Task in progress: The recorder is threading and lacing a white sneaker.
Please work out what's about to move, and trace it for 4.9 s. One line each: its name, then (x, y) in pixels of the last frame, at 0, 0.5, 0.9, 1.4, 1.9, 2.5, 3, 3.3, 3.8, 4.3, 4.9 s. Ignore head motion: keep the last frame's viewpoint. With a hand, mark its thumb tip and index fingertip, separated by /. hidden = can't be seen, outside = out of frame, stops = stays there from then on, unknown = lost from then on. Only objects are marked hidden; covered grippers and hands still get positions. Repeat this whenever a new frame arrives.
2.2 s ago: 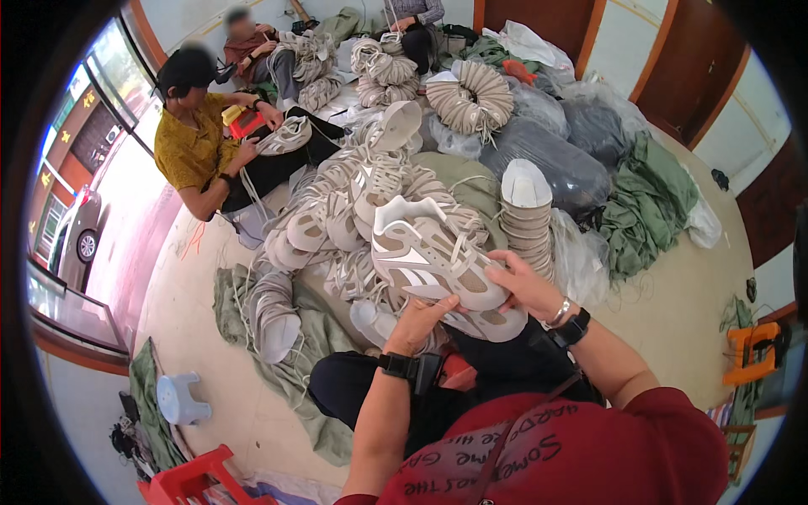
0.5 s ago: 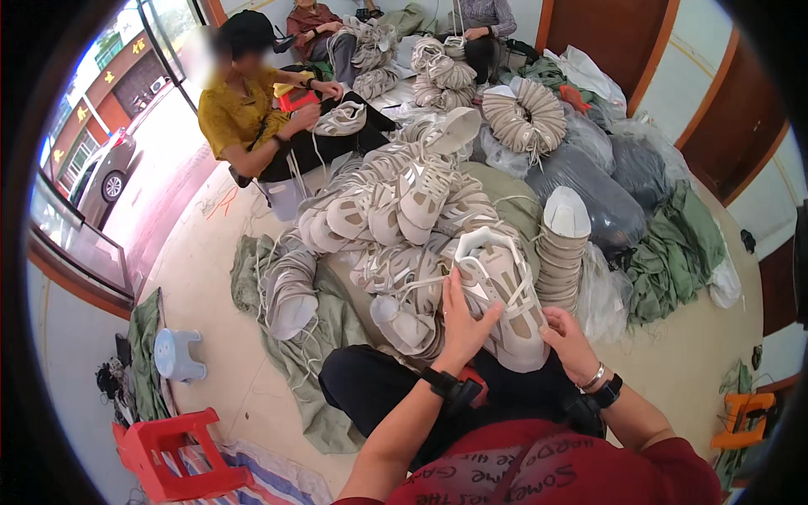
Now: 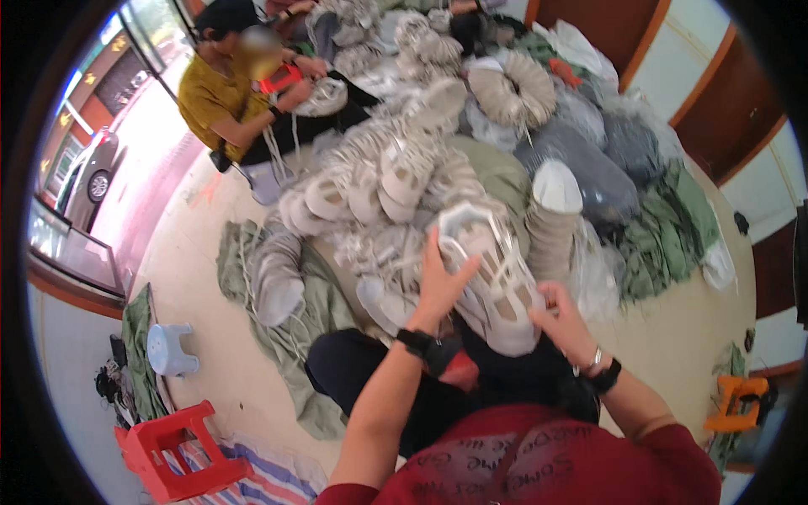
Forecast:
beige and white sneaker upper: (490, 278) (487, 283) (481, 283) (483, 282) (486, 289) (474, 283) (474, 287) stops
white shoelace: (502, 274) (501, 283) (496, 283) (501, 286) (505, 294) (488, 290) (486, 287) (487, 285) (499, 281) (507, 285) (605, 356)
left hand: (475, 260)/(434, 228) (470, 270)/(435, 232) (465, 273)/(426, 247) (470, 274)/(433, 244) (478, 289)/(433, 254) (482, 336)/(462, 283) (477, 351)/(476, 304) (476, 350)/(473, 308) (476, 354)/(474, 321) (474, 356)/(471, 323) (537, 351)/(541, 336)
right hand: (532, 310)/(538, 289) (532, 322)/(535, 306) (524, 325)/(529, 299) (517, 347)/(515, 328) (530, 356)/(525, 341) (517, 342)/(509, 334) (506, 269)/(503, 261) (510, 270)/(508, 262) (520, 271)/(512, 260) (533, 283)/(531, 277) unknown

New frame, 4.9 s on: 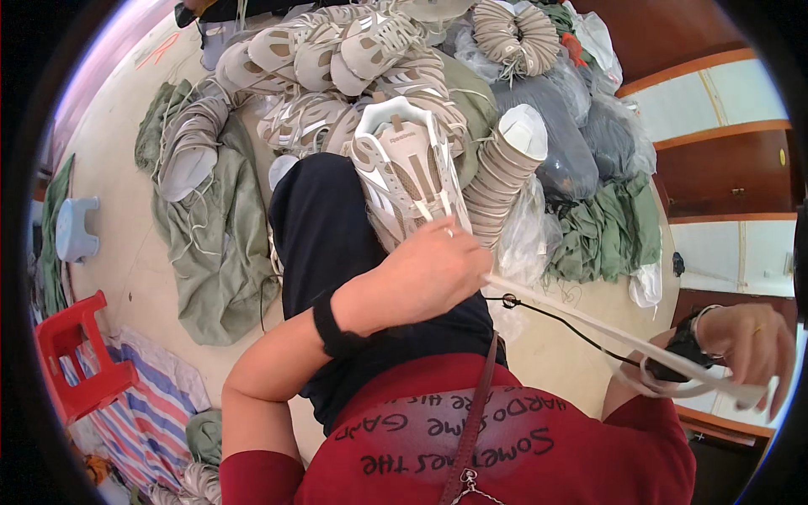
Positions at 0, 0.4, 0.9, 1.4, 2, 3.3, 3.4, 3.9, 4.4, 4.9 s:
white shoelace: (568, 313) (433, 257) (284, 231) (245, 282) (346, 225) (369, 217) (369, 217) (352, 226) (356, 221) (357, 219)
left hand: (470, 284)/(480, 266) (288, 333)/(308, 357) (123, 286)/(125, 300) (110, 348)/(112, 348) (414, 264)/(427, 286) (403, 286)/(405, 243) (409, 281)/(411, 237) (431, 264)/(432, 251) (425, 257)/(431, 237) (417, 230)/(424, 200)
right hand: (765, 401)/(759, 407) (732, 158)/(733, 136) (577, 98)/(556, 76) (434, 211)/(413, 190) (430, 263)/(396, 258) (473, 209)/(454, 221) (466, 218)/(447, 231) (434, 267)/(416, 275) (443, 244)/(407, 256) (463, 236)/(429, 227)

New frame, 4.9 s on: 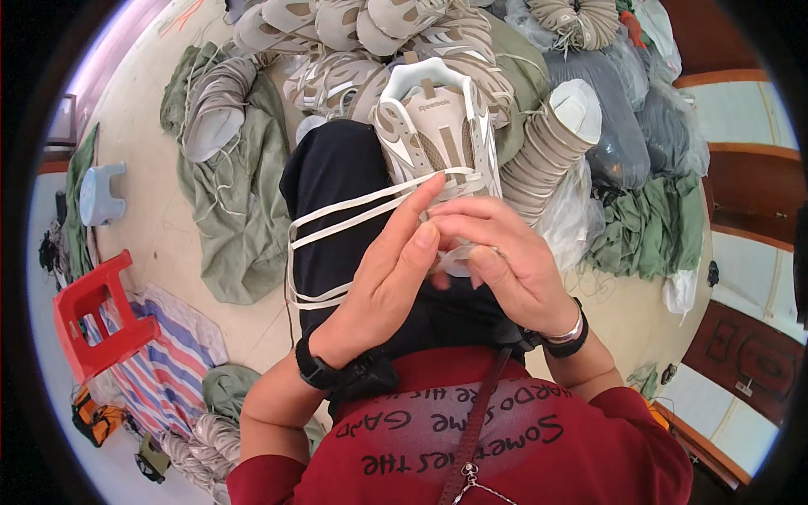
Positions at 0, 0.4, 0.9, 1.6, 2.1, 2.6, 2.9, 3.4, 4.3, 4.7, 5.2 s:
beige and white sneaker upper: (439, 154) (439, 154) (439, 154) (439, 154) (439, 154) (439, 154) (442, 169) stops
white shoelace: (360, 212) (360, 213) (422, 290) (516, 179) (545, 128) (406, 137) (427, 139) (420, 142) (415, 136) stops
left hand: (429, 230)/(445, 189) (455, 272)/(451, 274) (401, 306)/(399, 311) (416, 237)/(405, 244) (429, 180)/(411, 192) (370, 52)/(393, 73) (388, 44)/(406, 69) (390, 51)/(407, 73) (392, 55)/(406, 74) (390, 59)/(403, 77) (387, 58)/(400, 76)
right hand: (482, 246)/(445, 225) (543, 189)/(504, 215) (714, 174)/(714, 184) unknown

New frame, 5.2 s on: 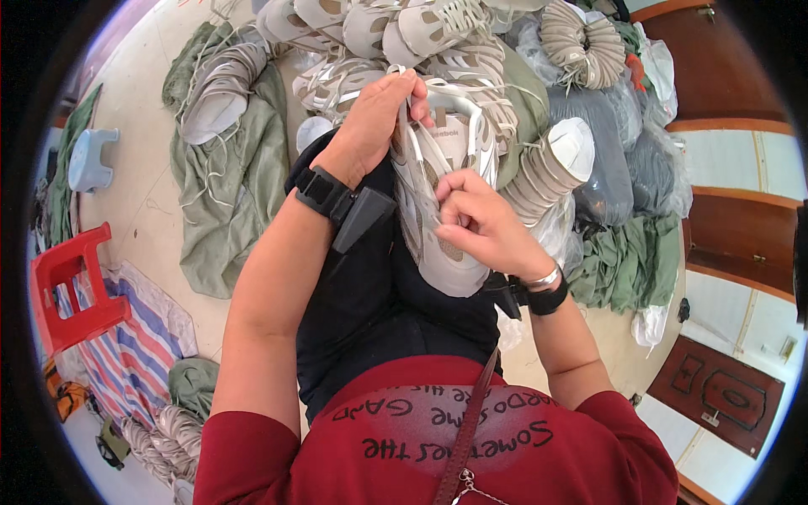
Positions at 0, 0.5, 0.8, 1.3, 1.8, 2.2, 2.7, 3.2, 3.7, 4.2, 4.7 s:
white shoelace: (427, 154) (438, 162) (437, 159) (435, 157) (435, 157) (436, 158) (438, 157) (430, 146) (429, 145) (433, 139) (447, 137)
left hand: (415, 75)/(423, 95) (404, 68)/(418, 90) (402, 65)/(416, 89) (401, 66)/(417, 89) (402, 66)/(417, 89) (402, 67)/(415, 90) (438, 57)/(447, 85) (427, 25)/(440, 46) (423, 28)/(431, 50) (427, 20)/(447, 42) (442, 23)/(467, 51)
right hand: (447, 231)/(462, 222) (493, 204)/(490, 194) (480, 214)/(479, 201) (485, 219)/(486, 210) (487, 213)/(485, 210) (484, 214)/(489, 207) (445, 240)/(486, 168) (445, 238)/(476, 170) (459, 224)/(469, 175) (465, 226)/(463, 178) (477, 166)/(471, 149)

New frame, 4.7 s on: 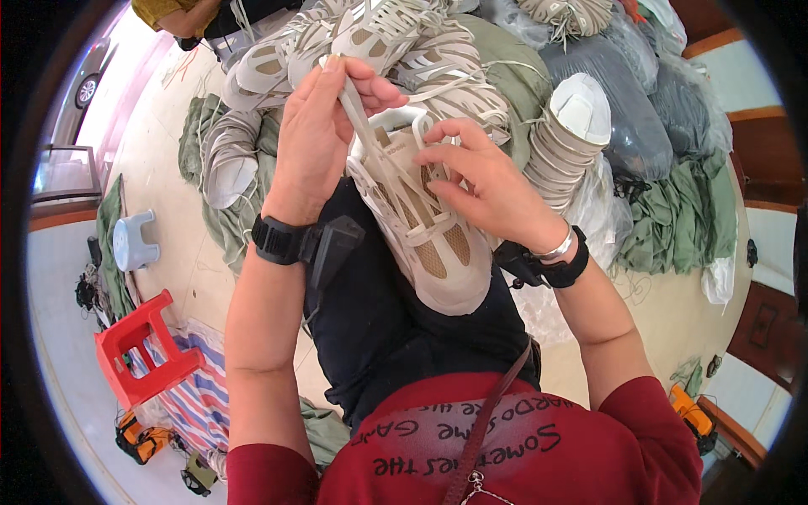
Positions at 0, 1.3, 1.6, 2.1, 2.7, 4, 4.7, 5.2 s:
white shoelace: (388, 170) (404, 196) (406, 194) (405, 193) (401, 193) (375, 181) (428, 224) (439, 213)
left hand: (329, 60)/(370, 73) (359, 87)/(391, 99) (359, 86)/(392, 97) (360, 86)/(393, 98) (358, 88)/(388, 99) (291, 81)/(345, 95) (165, 228)/(181, 200) (181, 347)/(184, 347)
right hand: (440, 182)/(428, 167) (443, 231)/(442, 224) (457, 228)/(456, 220) (444, 233)/(448, 225) (434, 271)/(434, 259) (443, 220)/(427, 195) (693, 193)/(691, 201) (670, 288)/(669, 293)

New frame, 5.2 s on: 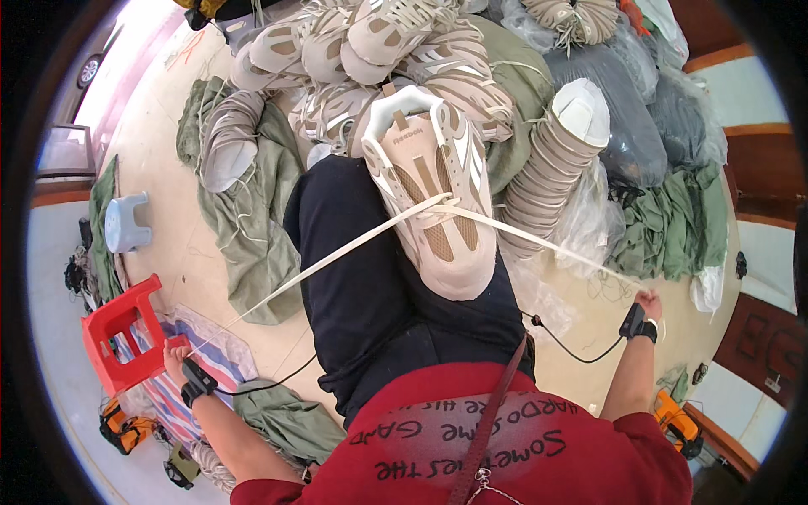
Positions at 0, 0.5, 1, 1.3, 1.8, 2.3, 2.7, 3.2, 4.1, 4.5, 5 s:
white shoelace: (437, 206) (429, 205) (429, 211) (431, 207) (435, 215) (440, 205) (440, 208) (435, 203) (447, 205) (452, 207) (480, 224)
left hand: (171, 334)/(173, 334) (339, 220)/(331, 210) (344, 243)/(342, 234) (330, 236)/(323, 214) (410, 219)/(411, 196) (414, 216)/(418, 197) (406, 206)/(400, 184) (333, 229)/(330, 201) (433, 217)/(434, 200) (441, 217)/(438, 203) (466, 235)/(451, 230)
right hand: (660, 290)/(659, 295) (627, 203)/(616, 201) (525, 199)/(496, 211) (583, 194)/(540, 208) (753, 239)/(740, 208) (763, 292)/(769, 273) (754, 288)/(758, 271) (755, 276)/(758, 257) (775, 292)/(778, 270) (785, 308)/(790, 287) unknown

